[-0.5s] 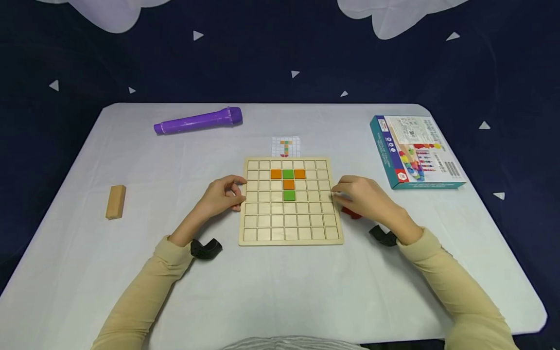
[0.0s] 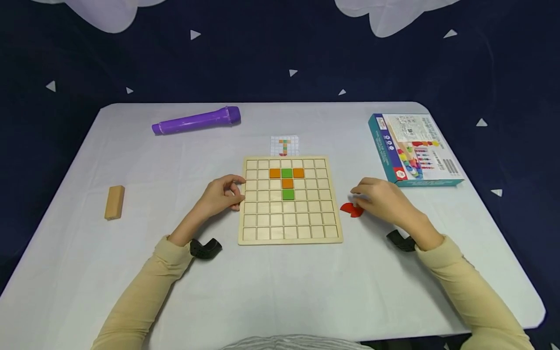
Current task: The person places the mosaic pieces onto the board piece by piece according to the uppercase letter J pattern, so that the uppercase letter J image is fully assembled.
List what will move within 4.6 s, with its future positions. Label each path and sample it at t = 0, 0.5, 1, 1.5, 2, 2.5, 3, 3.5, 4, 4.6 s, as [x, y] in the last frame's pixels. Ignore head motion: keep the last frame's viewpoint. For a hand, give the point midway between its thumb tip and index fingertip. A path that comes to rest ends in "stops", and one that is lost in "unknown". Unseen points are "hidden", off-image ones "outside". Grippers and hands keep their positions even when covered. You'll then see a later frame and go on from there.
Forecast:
orange square tile: hidden [361, 203] [361, 201] [353, 193] [335, 189] [318, 193] [304, 199] [294, 204] [291, 207] [288, 206]
right hand: [353, 198] [362, 203] [363, 204] [354, 194] [336, 189] [318, 193] [304, 201] [295, 207] [292, 209] [289, 209]

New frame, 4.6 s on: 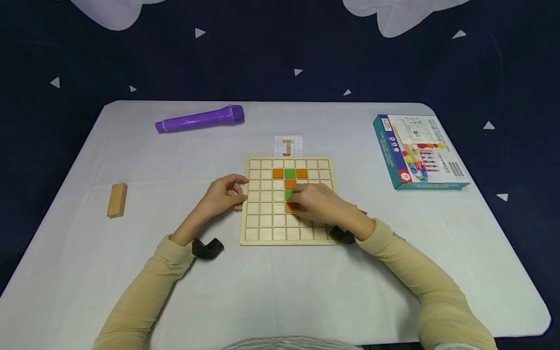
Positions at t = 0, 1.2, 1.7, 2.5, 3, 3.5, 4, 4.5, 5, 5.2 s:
red quarter-circle tile: [349, 210] [349, 210] [349, 210] [348, 209] [345, 206] [346, 204] [338, 203] [325, 207] [310, 215] [305, 217]
right hand: [292, 210] [329, 200] [346, 204] [352, 214] [347, 211] [350, 208] [341, 206] [329, 211] [315, 218] [311, 219]

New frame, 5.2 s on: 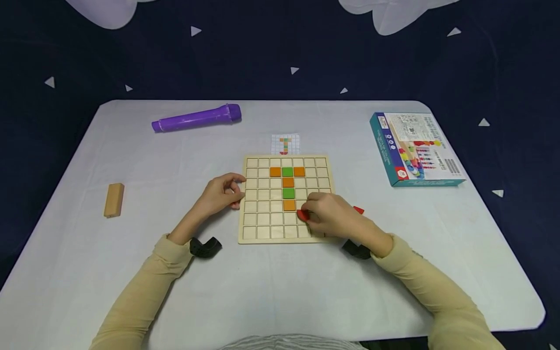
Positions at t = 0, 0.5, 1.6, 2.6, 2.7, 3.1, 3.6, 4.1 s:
red quarter-circle tile: [302, 215] [285, 216] [277, 217] stops
right hand: [308, 217] [292, 219] [284, 222] [300, 214] [305, 213] [324, 212] [345, 210] [355, 214]

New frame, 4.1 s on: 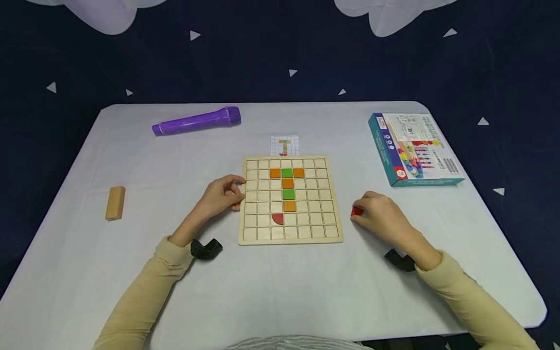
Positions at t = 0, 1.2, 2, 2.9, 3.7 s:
red quarter-circle tile: [357, 212] [343, 213] [315, 213] [294, 216] hidden
right hand: [354, 214] [340, 216] [314, 218] [293, 220] unknown

